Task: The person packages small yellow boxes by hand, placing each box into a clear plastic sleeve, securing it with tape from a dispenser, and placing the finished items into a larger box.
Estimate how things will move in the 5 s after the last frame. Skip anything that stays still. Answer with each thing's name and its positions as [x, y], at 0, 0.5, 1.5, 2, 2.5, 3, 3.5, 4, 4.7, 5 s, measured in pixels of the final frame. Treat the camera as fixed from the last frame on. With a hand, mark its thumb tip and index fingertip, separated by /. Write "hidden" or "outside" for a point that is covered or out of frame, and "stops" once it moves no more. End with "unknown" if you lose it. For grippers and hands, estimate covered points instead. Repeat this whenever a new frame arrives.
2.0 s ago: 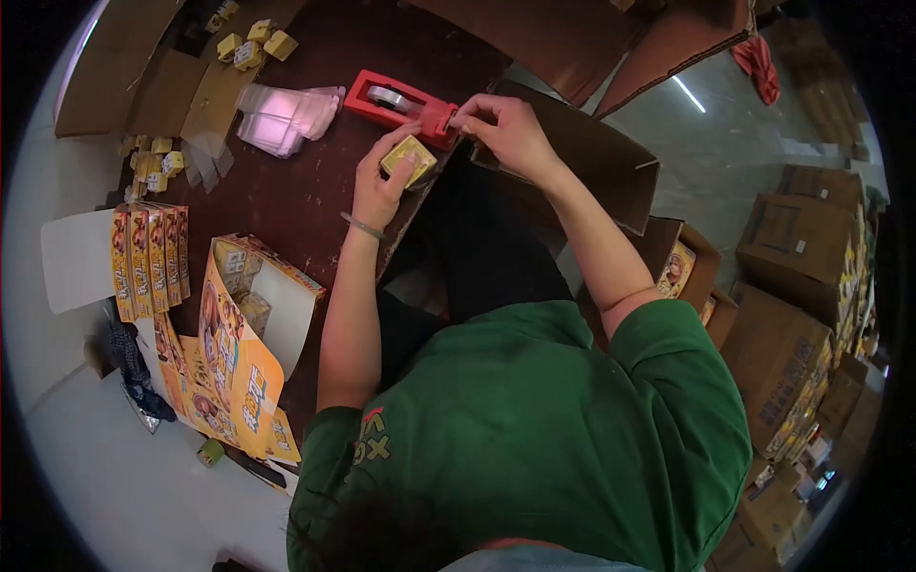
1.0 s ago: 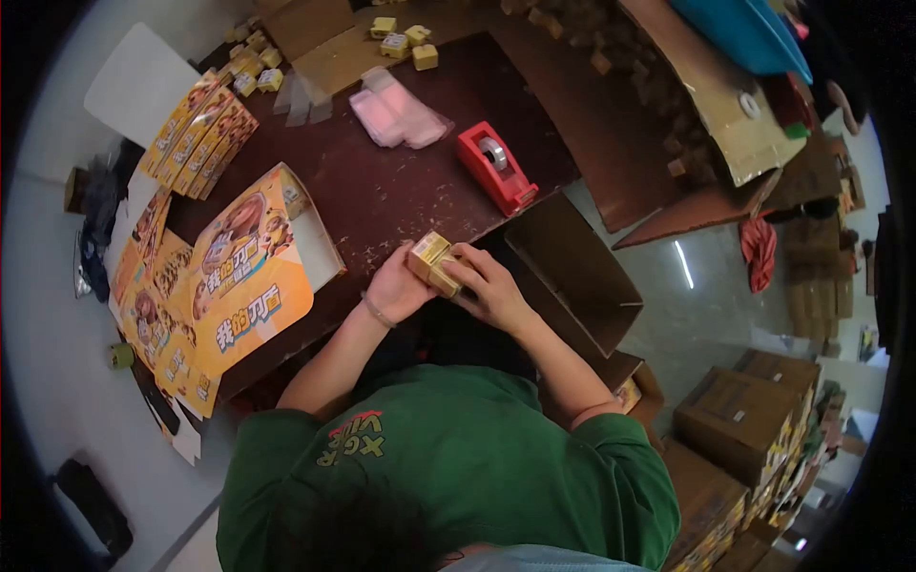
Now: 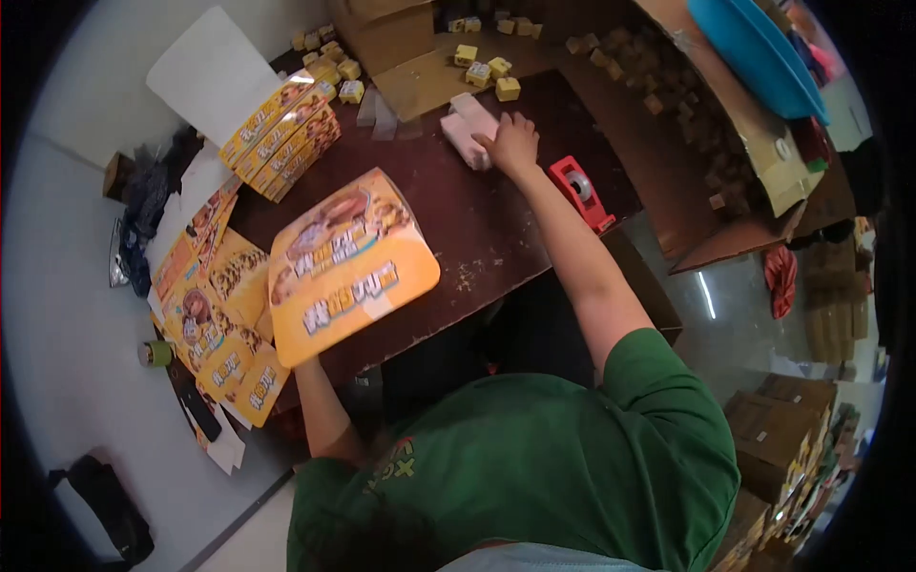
clear plastic sleeve: [477, 117] [463, 283] [508, 308] [506, 307] [494, 363] [496, 363] [492, 359] [508, 298] [505, 261] [511, 270]
left hand: [266, 288]/[260, 263] [447, 287]/[448, 254] [515, 317]/[536, 296] [510, 328]/[511, 294] [487, 342]/[499, 332] [481, 349]/[494, 328] [488, 361]/[489, 325] [505, 306]/[488, 264] [486, 230]/[500, 244] [487, 236]/[505, 248]
right hand: [481, 136]/[501, 122] [467, 270]/[470, 271] [530, 295]/[527, 285] [525, 328]/[521, 312] [494, 333]/[482, 327] [497, 352]/[485, 341] [496, 347]/[487, 340] [516, 313]/[531, 262] [663, 137]/[678, 135] [684, 124]/[701, 126]

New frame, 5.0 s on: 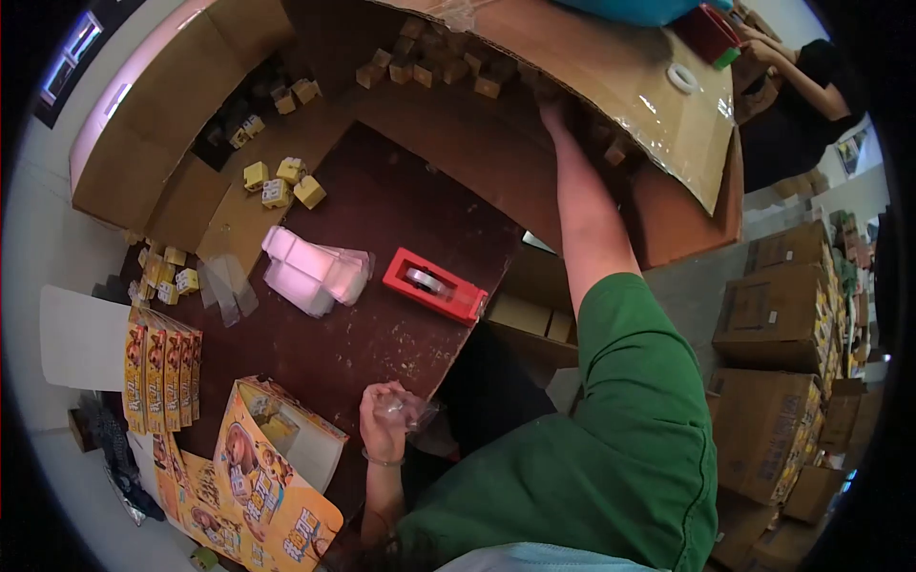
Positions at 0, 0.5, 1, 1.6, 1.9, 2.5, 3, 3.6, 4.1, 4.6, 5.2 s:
clear plastic sleeve: [402, 412] [416, 412] [458, 433] [427, 481] [417, 482] [445, 468] [393, 427] [398, 455] [436, 455] [384, 375] [384, 374]
small yellow printed box: hidden hidden [412, 384] [410, 445] [410, 443] [400, 428] [422, 432] [414, 461] [436, 455] [383, 374] [384, 374]
left hand: [362, 392]/[385, 393] [373, 393]/[392, 392] [410, 399]/[417, 370] [382, 443]/[425, 443] [384, 440]/[433, 447] [392, 445]/[431, 429] [365, 432]/[359, 408] [355, 455]/[354, 434] [423, 456]/[412, 416] [404, 382]/[367, 370] [403, 383]/[366, 365]
right hand: [534, 88]/[557, 77] [514, 90]/[532, 77] [433, 408]/[419, 363] [422, 449]/[381, 414] [434, 468]/[388, 433] [410, 459]/[386, 403] [437, 450]/[426, 411] [442, 471]/[421, 462] [462, 459]/[437, 456] [393, 244]/[384, 225] [318, 205]/[316, 177]

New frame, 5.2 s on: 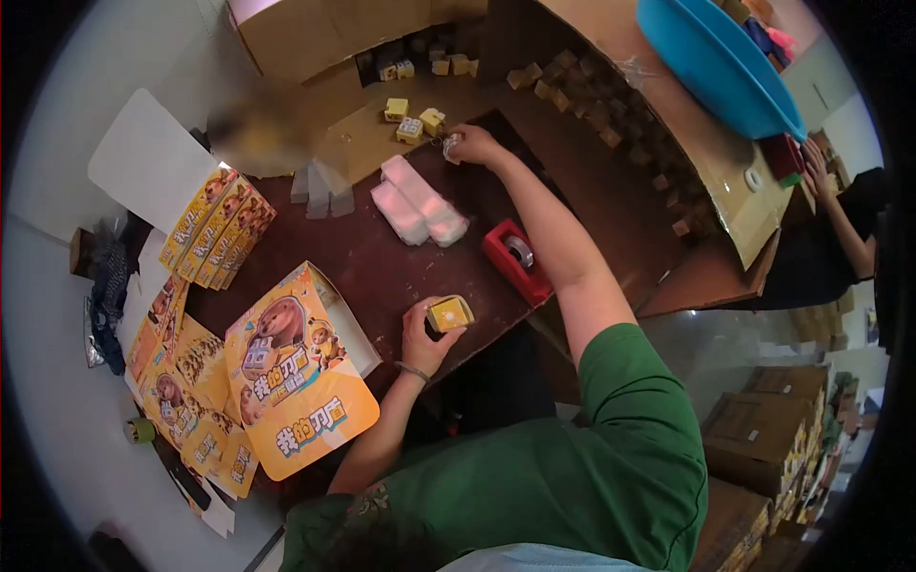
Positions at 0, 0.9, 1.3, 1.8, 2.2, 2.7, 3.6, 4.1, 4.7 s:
clear plastic sleeve: [448, 315] [432, 367] [418, 376] [418, 376] [417, 375] [435, 345] [437, 350] [436, 352] [438, 364]
small yellow printed box: [448, 315] [433, 365] [418, 376] [418, 376] [418, 376] [435, 345] hidden hidden hidden
small yellow and white cube: [452, 147] [417, 321] [415, 316] [435, 301] [451, 318] [453, 305] [436, 347] [433, 351] [436, 363]
left hand: [461, 330]/[437, 301] [444, 379]/[425, 351] [432, 389]/[411, 359] [430, 390]/[409, 361] [431, 392]/[410, 362] [443, 359]/[423, 333] [419, 364]/[427, 326] [433, 340]/[437, 324] [450, 371]/[439, 337]
right hand: [444, 158]/[449, 137] [444, 330]/[442, 283] [414, 335]/[411, 295] [425, 312]/[435, 281] [447, 317]/[439, 309] [453, 321]/[449, 287] [437, 333]/[431, 322] [439, 352]/[430, 333] [435, 356]/[434, 349]

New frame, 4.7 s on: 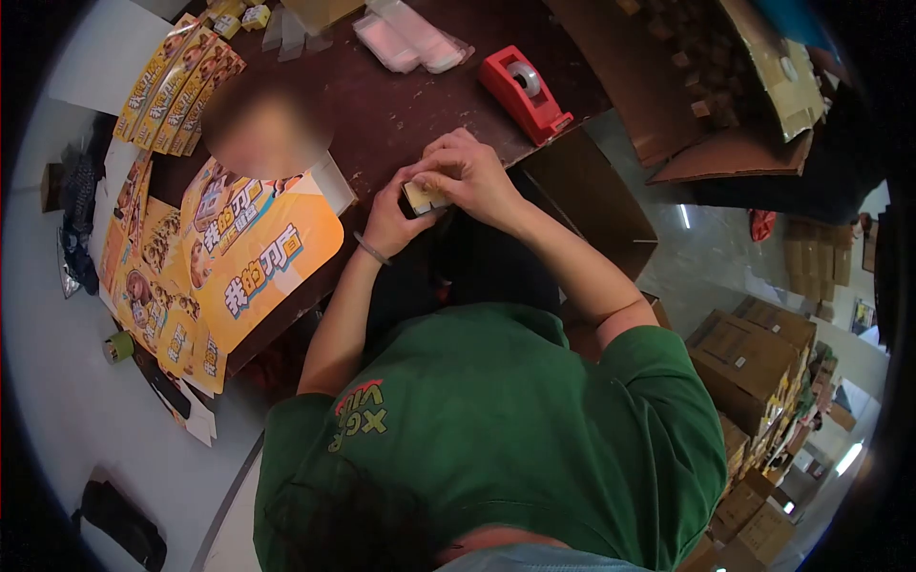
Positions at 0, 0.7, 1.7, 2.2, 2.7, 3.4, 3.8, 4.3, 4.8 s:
orange display box with lid: [266, 229] [266, 229] [266, 229] [266, 229] [266, 229] [266, 229] [266, 229] [266, 229] [261, 189]
clear plastic sleeve: [424, 196] [453, 152] [524, 133] [515, 134] [499, 142] [524, 130] [525, 131] [513, 125] [386, 164]
small yellow printed box: hidden hidden hidden hidden [509, 149] hidden hidden hidden [364, 171]
small yellow and white cube: [422, 194] hidden [523, 128] [514, 130] [490, 133] hidden hidden hidden [403, 157]
left hand: [439, 210]/[427, 168] [452, 152]/[442, 117] [533, 139]/[537, 112] [522, 131]/[524, 101] [491, 120]/[496, 103] [537, 123]/[540, 108] [538, 121]/[541, 109] [521, 118]/[524, 99] [190, 198]/[201, 161]
right hand: [420, 181]/[420, 173] [470, 172]/[454, 145] [561, 111]/[561, 111] [555, 152]/[548, 154] [500, 163]/[521, 142] [556, 111]/[556, 114] [564, 140]/[558, 142] [518, 161]/[541, 138] [402, 188]/[391, 128]

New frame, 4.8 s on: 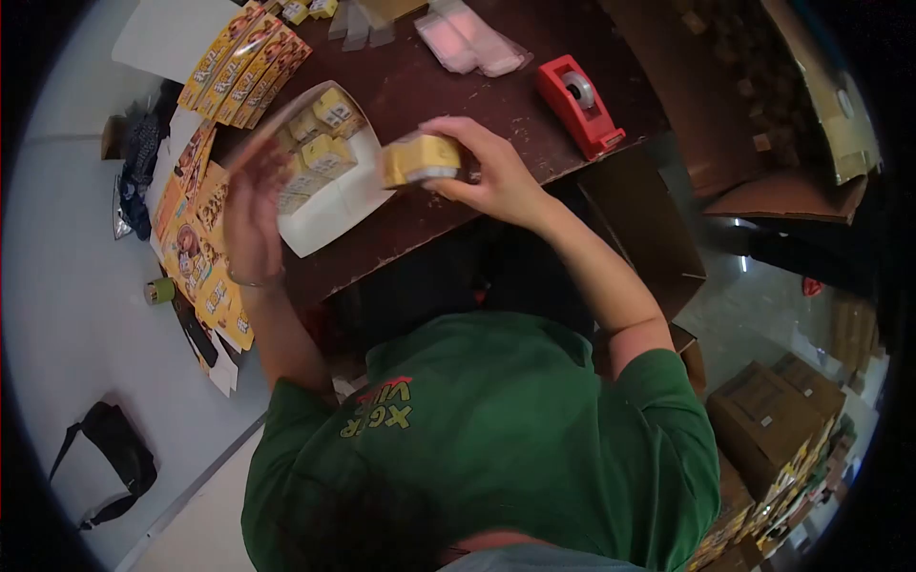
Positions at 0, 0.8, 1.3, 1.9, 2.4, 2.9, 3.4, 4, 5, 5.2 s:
clear plastic sleeve: hidden [463, 15] [457, 192] [476, 269] [467, 288] [475, 267] [469, 250] [482, 192] [465, 196] [467, 196]
left hand: [238, 170]/[253, 138] [381, 201]/[365, 176] [468, 220]/[493, 172] [462, 239]/[496, 232] [466, 261]/[485, 261] [479, 261]/[485, 227] [472, 260]/[480, 219] [475, 200]/[470, 155] [420, 149]/[450, 149] [424, 151]/[452, 152]
right hand: [435, 185]/[428, 127] [470, 32]/[492, 19] [481, 176]/[482, 138] [482, 263]/[477, 250] [460, 265]/[454, 247] [489, 247]/[473, 224] [494, 252]/[482, 234] [491, 210]/[487, 166] outside outside

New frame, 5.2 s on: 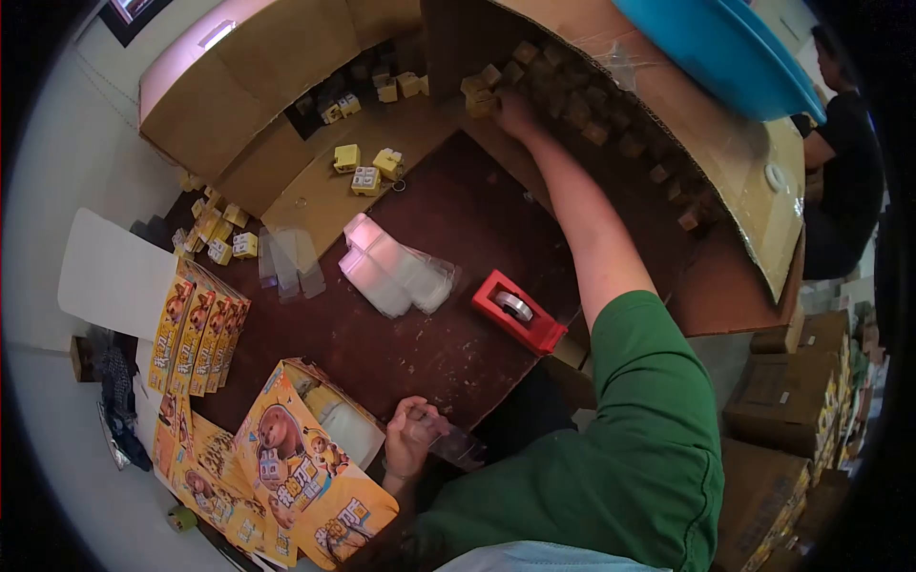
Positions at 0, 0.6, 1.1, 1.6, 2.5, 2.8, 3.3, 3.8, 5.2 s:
clear plastic sleeve: [448, 439] [458, 445] [483, 498] [469, 538] [496, 489] [489, 470] [456, 471] [412, 462] [449, 467]
small yellow printed box: [482, 103] [409, 227] [471, 446] [476, 500] [459, 450] [454, 433] [394, 397] [437, 408] [470, 460]
left hand: [398, 413]/[421, 402] [417, 419]/[436, 392] [440, 458]/[483, 428] [433, 493]/[502, 487] [436, 462]/[479, 424] [443, 447]/[480, 430] [424, 445]/[447, 446] [374, 458]/[397, 451] [400, 463]/[414, 443]
right hand: [499, 106]/[498, 89] [430, 244]/[406, 212] [515, 477]/[468, 430] [505, 513]/[463, 479] [475, 471]/[466, 435] [487, 450]/[464, 437] [436, 417]/[439, 367] [446, 414]/[432, 384] [490, 467]/[481, 461]

